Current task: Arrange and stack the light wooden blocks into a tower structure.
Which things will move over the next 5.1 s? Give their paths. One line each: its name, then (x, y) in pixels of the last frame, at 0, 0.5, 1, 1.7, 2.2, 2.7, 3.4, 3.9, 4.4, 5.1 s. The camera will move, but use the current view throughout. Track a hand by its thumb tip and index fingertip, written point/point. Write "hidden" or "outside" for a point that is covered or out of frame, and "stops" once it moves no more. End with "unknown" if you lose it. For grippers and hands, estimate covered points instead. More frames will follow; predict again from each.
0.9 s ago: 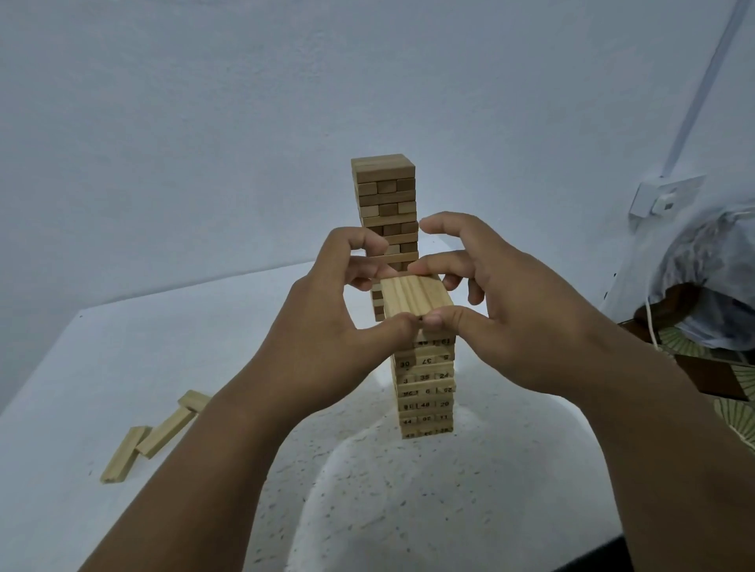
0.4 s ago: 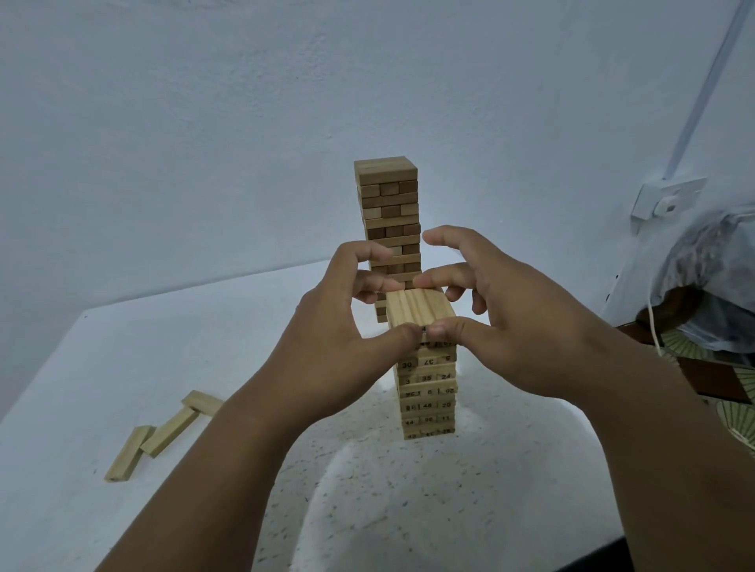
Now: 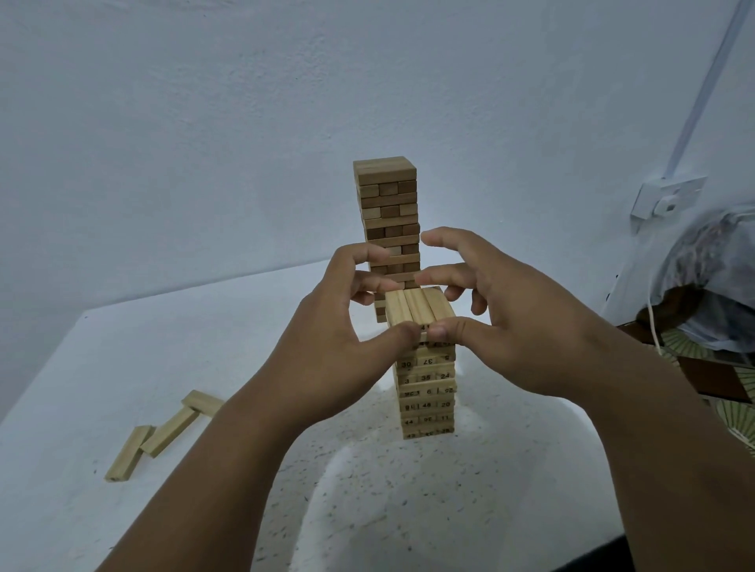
light wooden block: (129, 453) (129, 453) (129, 453) hidden hidden (179, 505) (296, 531) (300, 530) (304, 553) (310, 553)
light wooden block: (169, 432) (169, 432) (169, 432) (169, 432) (150, 446) (237, 497) (322, 516) (321, 515) (310, 526) (313, 525)
light wooden block: (204, 403) (204, 403) (204, 403) (204, 403) (180, 414) (251, 445) (296, 476) (337, 503) (314, 503) (315, 503)
left hand: (422, 324)/(392, 257) (399, 328)/(375, 257) (400, 319)/(367, 253) (144, 434)/(153, 412) (79, 504)/(138, 450) (188, 507)/(195, 462) (312, 542)/(306, 503) (297, 527)/(287, 515) (292, 565)/(294, 522) outside/(295, 526)
right hand: (422, 332)/(419, 235) (440, 328)/(434, 235) (441, 325)/(434, 233) (212, 424)/(196, 359) (158, 462)/(139, 428) (234, 492)/(205, 487) (337, 513)/(329, 509) outside/(323, 522) outside/(318, 538) (340, 569)/(325, 535)

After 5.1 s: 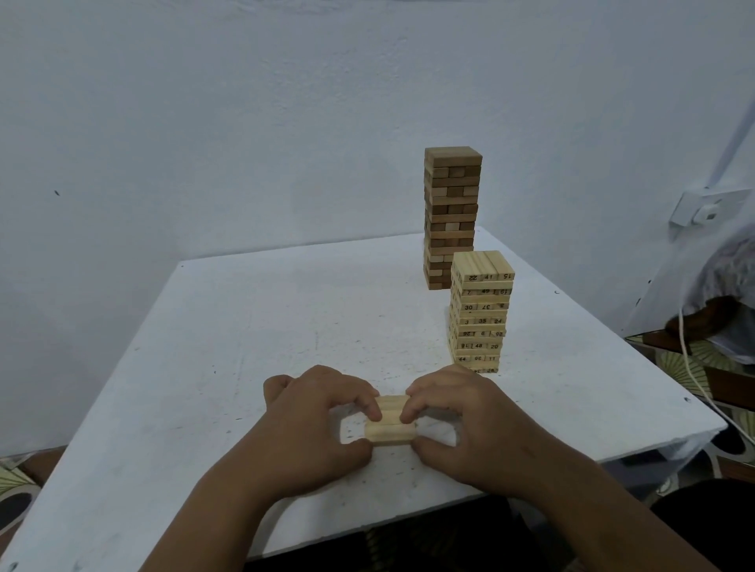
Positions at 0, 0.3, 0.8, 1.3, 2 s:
light wooden block: (390, 433) (392, 423) (432, 293) (491, 253) (490, 259)
light wooden block: (392, 416) (392, 406) (429, 273) (489, 241) (489, 249)
light wooden block: (393, 402) (392, 392) (425, 257) (485, 230) (487, 240)
left hand: (373, 444)/(379, 413) (376, 435)/(376, 399) (407, 312)/(372, 262) (470, 266)/(446, 219) (472, 228)/(443, 204)
right hand: (413, 445)/(401, 422) (413, 432)/(410, 406) (453, 306)/(469, 277) (507, 259)/(529, 221) (533, 238)/(520, 215)

